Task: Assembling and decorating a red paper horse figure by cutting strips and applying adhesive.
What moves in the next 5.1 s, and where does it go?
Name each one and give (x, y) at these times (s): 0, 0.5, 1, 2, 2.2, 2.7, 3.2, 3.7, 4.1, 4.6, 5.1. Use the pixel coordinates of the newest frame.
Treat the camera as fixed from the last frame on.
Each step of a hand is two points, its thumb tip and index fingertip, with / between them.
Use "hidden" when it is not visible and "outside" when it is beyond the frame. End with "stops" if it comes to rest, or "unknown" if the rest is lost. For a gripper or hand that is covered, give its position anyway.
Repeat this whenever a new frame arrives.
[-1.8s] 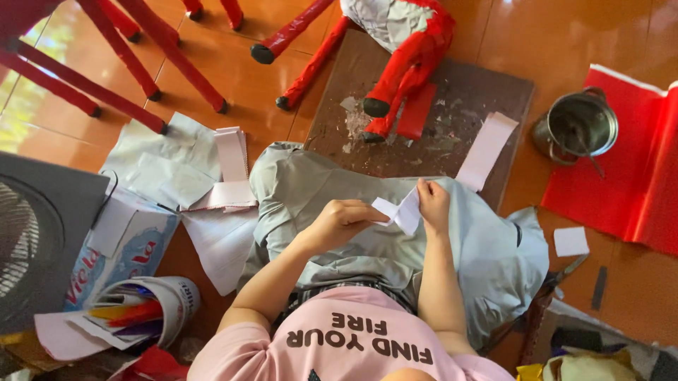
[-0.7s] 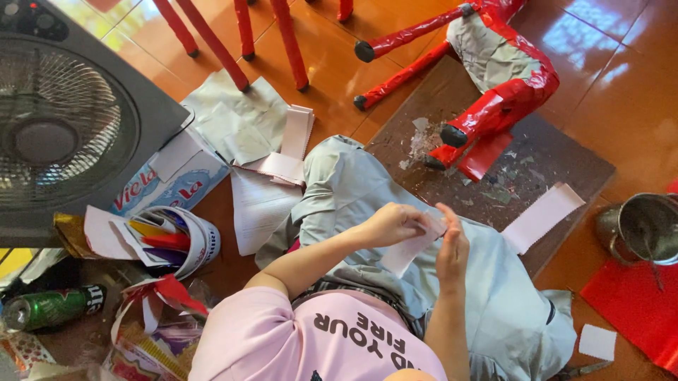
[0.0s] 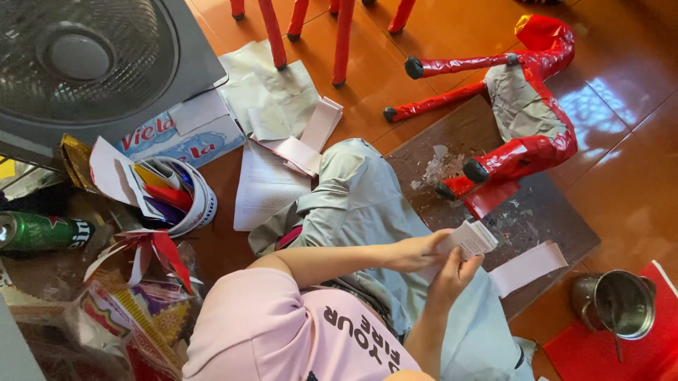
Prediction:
white lined paper sheet: (466, 241) (430, 252) (432, 251) (427, 222) (409, 168) (399, 166) (399, 166) (398, 162) (408, 166) (453, 222) hidden
red paper horse with grey belly: (530, 108) (530, 108) (530, 108) (530, 108) (530, 108) (530, 108) (545, 121) (504, 134) (454, 164) (463, 175) (454, 170)
left hand: (445, 260)/(457, 233) (429, 235)/(438, 239) (430, 252)/(436, 241) (422, 225)/(430, 217) (408, 176)/(413, 161) (396, 172)/(399, 158) (399, 174)/(399, 160) (395, 168)/(397, 154) (406, 174)/(410, 159) (447, 219)/(463, 218) (444, 216)/(442, 214)
right hand: (459, 250)/(466, 240) (437, 247)/(436, 240) (461, 252)/(475, 228) (441, 241)/(435, 231) (475, 235)/(475, 223) (468, 198)/(505, 173) (474, 184)/(497, 160) (569, 278)/(594, 257) (505, 292)/(520, 268) (500, 282)/(516, 262) (495, 282)/(511, 261)

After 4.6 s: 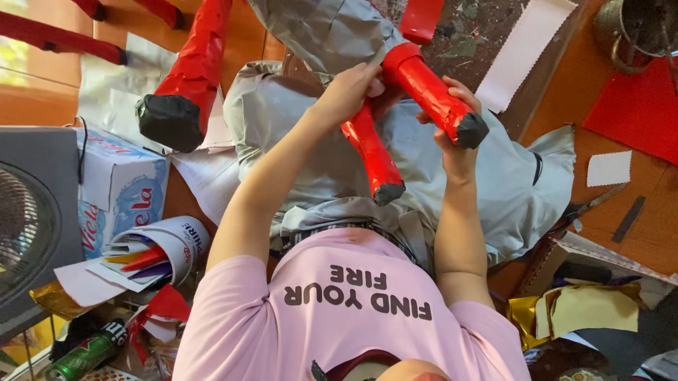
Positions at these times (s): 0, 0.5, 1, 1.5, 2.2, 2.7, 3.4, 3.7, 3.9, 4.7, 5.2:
red paper horse with grey belly: (334, 32) (322, 34) outside outside outside stops
left hand: (367, 89)/(381, 74) (373, 79)/(371, 78) (276, 89)/(276, 85) (288, 100)/(286, 95) outside (349, 111)/(357, 104) (379, 113)/(380, 104) (378, 109)/(379, 100) (381, 105)/(382, 96) (380, 114)/(381, 103) (379, 115)/(380, 104)
right hand: (439, 136)/(453, 90) (434, 139)/(448, 92) (448, 112)/(467, 63) (296, 32)/outside (397, 71)/(414, 45) (392, 81)/(422, 42) (389, 63)/(416, 24) (390, 58)/(415, 21) (394, 56)/(416, 22) (404, 60)/(422, 45) (407, 45)/(427, 33)

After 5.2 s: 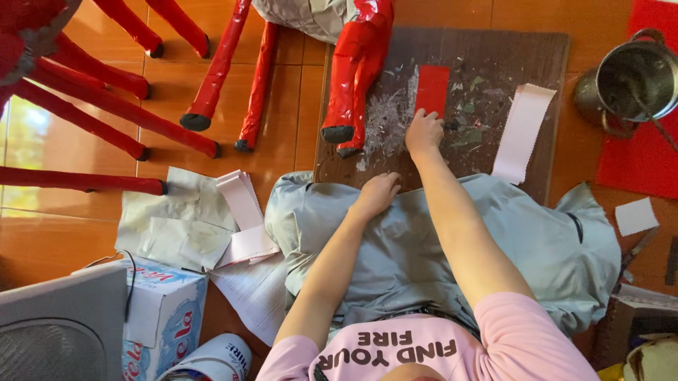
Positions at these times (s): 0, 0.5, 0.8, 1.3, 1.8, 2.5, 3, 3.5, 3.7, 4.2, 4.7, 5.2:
red paper strip with white back: (431, 93) (423, 124) (409, 161) (398, 148) (389, 148) (382, 147) (399, 142) (412, 166) (408, 170) (407, 170) (400, 167) (399, 168)
thin glue stick: (646, 111) (646, 111) (646, 111) (602, 118) (561, 123) (581, 133) (548, 138) (418, 204) (411, 182) (415, 170) (428, 211) (446, 198)
left hand: (399, 186)/(398, 177) (392, 183)/(386, 149) (384, 178)/(386, 172) (373, 172)/(376, 166) (370, 168)/(369, 162) (362, 165)/(364, 160) (378, 162)/(382, 156) (402, 172)/(397, 177) (400, 175)/(398, 182) (397, 174)/(406, 177) stops
right hand: (410, 126)/(426, 114) (417, 154)/(417, 154) (458, 145)/(449, 143) unknown

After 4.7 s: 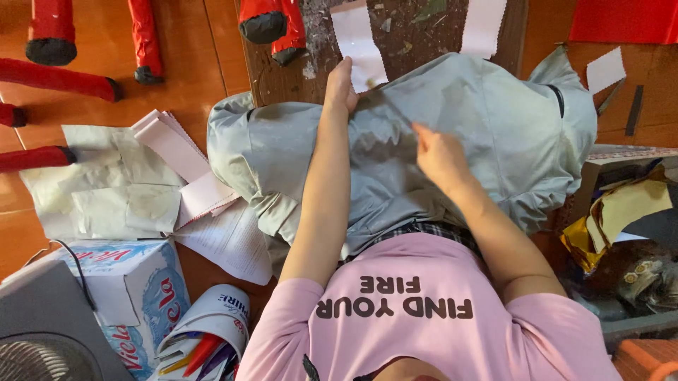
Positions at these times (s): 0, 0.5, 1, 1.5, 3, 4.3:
red paper horse with grey belly: (270, 16) (270, 16) (270, 16) (270, 16) (270, 16) outside
red paper strip with white back: (359, 47) (358, 48) (354, 48) (359, 50) (386, 38) (416, 121)
thin glue stick: (394, 108) (414, 85) (361, 35) (365, 43) outside outside
left hand: (348, 56)/(360, 53) (349, 58)/(362, 59) (347, 60)/(359, 62) (352, 63)/(364, 63) (360, 30)/(380, 28) outside
right hand: (421, 138)/(414, 125) (435, 126)/(429, 103) (389, 69)/(376, 48) (384, 74)/(376, 57) (414, 75)/(404, 65) (432, 138)/(437, 132)

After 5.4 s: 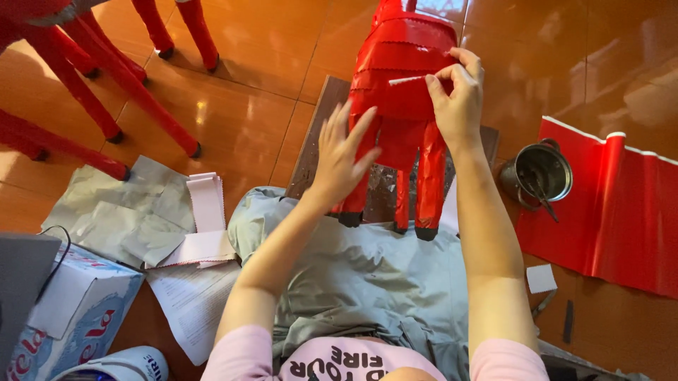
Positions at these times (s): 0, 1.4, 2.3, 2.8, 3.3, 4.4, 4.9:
red paper horse with grey belly: (403, 64) (411, 76) (423, 89) (427, 89) (417, 96) (374, 56) (370, 54)
red paper strip with white back: (408, 93) (409, 96) (417, 105) (423, 108) (409, 116) hidden hidden
left hand: (378, 152)/(366, 109) (395, 114)/(397, 78) (399, 120)/(406, 107) (400, 120)/(408, 90) (389, 153)/(365, 102) (351, 144)/(383, 136) (337, 142)/(371, 133)
right hand: (428, 78)/(438, 85) (421, 112)/(434, 84) (426, 129)/(430, 125) (456, 138)/(461, 136) (405, 138)/(410, 132) (369, 90)/(376, 79) (373, 85)/(381, 71)

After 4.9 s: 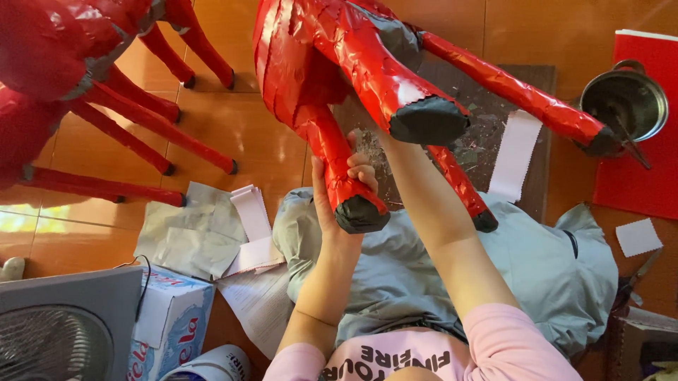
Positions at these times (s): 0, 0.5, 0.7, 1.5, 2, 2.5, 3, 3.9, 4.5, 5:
left hand: (315, 158)/(351, 136) (312, 158)/(348, 135) (310, 159)/(347, 136) (325, 165)/(360, 142) (330, 165)/(362, 143) (324, 163)/(358, 141) (329, 166)/(361, 145) (340, 166)/(371, 147) (339, 167)/(368, 154) (329, 160)/(359, 143)
right hand: (357, 68)/(361, 49) (412, 93)/(415, 76) (423, 110)/(427, 95) (340, 67)/(340, 54) (336, 84)/(342, 72) (330, 98)/(339, 80) (344, 82)/(343, 75) (355, 70)/(354, 56) (357, 81)/(353, 66) (355, 72)/(348, 59)

